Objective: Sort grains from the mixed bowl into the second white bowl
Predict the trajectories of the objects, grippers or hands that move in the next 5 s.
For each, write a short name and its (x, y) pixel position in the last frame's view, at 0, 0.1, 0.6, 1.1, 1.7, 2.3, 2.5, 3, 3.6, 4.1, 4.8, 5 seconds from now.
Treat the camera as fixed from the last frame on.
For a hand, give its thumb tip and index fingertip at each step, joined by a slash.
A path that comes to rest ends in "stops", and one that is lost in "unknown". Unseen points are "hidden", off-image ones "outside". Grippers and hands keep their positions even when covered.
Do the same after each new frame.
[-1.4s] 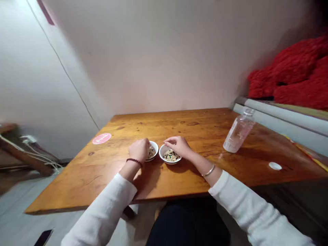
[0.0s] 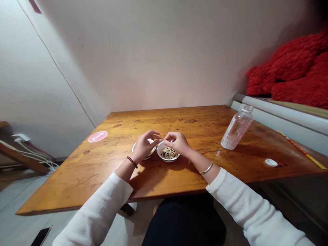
pinch of small grains: hidden hidden hidden hidden hidden hidden hidden (151, 143) (159, 141) stops
left hand: (162, 140)/(159, 136) (162, 140)/(160, 136) (162, 140)/(160, 136) (162, 139)/(160, 136) (148, 143)/(146, 145) (151, 148)/(150, 151) (150, 145)/(149, 147) (152, 141)/(148, 146) (159, 140)/(160, 140) (160, 139)/(161, 140) (161, 139)/(159, 137) (160, 139)/(160, 137)

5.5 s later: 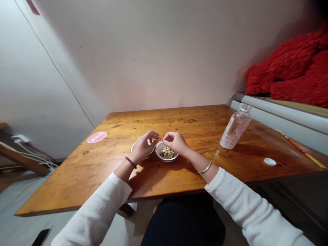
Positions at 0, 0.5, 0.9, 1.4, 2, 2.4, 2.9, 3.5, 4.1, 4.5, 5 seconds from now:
pinch of small grains: hidden hidden hidden hidden hidden (147, 140) (157, 141) stops
left hand: (160, 139)/(158, 137) (159, 140)/(159, 140) (158, 139)/(158, 141) (144, 140)/(141, 141) (147, 148)/(146, 151) (148, 138)/(145, 144) (155, 141)/(157, 141) stops
right hand: (163, 141)/(163, 142) (159, 143)/(160, 141) (158, 144)/(158, 143) (158, 144)/(158, 145) (158, 144)/(157, 145) (158, 144)/(157, 144) (158, 144)/(156, 144) (160, 141)/(159, 143) stops

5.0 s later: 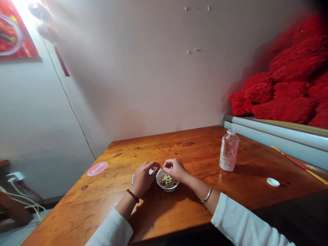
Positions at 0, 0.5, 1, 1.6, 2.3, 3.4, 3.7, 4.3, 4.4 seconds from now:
left hand: (158, 168)/(159, 168) (158, 168)/(160, 168) (159, 169)/(160, 169) (158, 167)/(160, 168) (159, 168)/(160, 168) (160, 168)/(160, 166) (160, 168)/(159, 161) stops

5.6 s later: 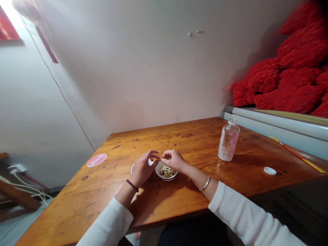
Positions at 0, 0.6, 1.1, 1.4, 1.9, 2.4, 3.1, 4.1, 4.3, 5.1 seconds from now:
pinch of small grains: hidden hidden hidden hidden hidden (150, 165) (159, 158) stops
left hand: (159, 160)/(158, 154) (158, 158)/(157, 153) (157, 157)/(156, 152) (148, 152)/(147, 155) (149, 167)/(146, 169) (148, 162)/(147, 164) (158, 159)/(159, 159) stops
right hand: (162, 160)/(162, 162) (160, 160)/(159, 160) (159, 159)/(158, 159) (160, 157)/(159, 158) (162, 153)/(161, 154) (162, 157)/(162, 159) stops

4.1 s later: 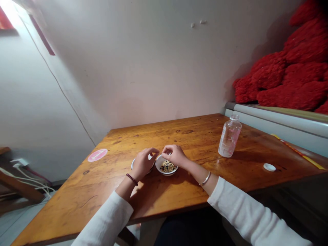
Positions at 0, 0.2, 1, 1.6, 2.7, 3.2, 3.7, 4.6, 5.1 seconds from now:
pinch of small grains: hidden hidden hidden hidden hidden hidden (149, 161) (158, 153) (158, 154)
left hand: (157, 154)/(159, 154) (158, 153)/(159, 154) (159, 154)/(158, 154) (159, 154)/(158, 155) (158, 153)/(157, 155) (150, 161)/(148, 164) (150, 159)/(148, 160) (158, 153)/(158, 154) (158, 153)/(158, 155)

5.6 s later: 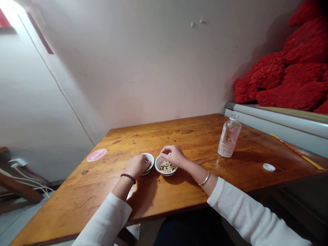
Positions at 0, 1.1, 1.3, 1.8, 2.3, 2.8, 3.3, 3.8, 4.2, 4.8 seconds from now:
pinch of small grains: (148, 163) (158, 153) stops
left hand: (150, 161)/(147, 165) (157, 154)/(158, 154) stops
right hand: (161, 154)/(161, 156) (161, 155)/(160, 156) (162, 155)/(160, 155) (162, 155)/(160, 156) (162, 155)/(161, 155) (162, 155)/(161, 155) (162, 156)/(160, 156) (158, 158)/(159, 156) stops

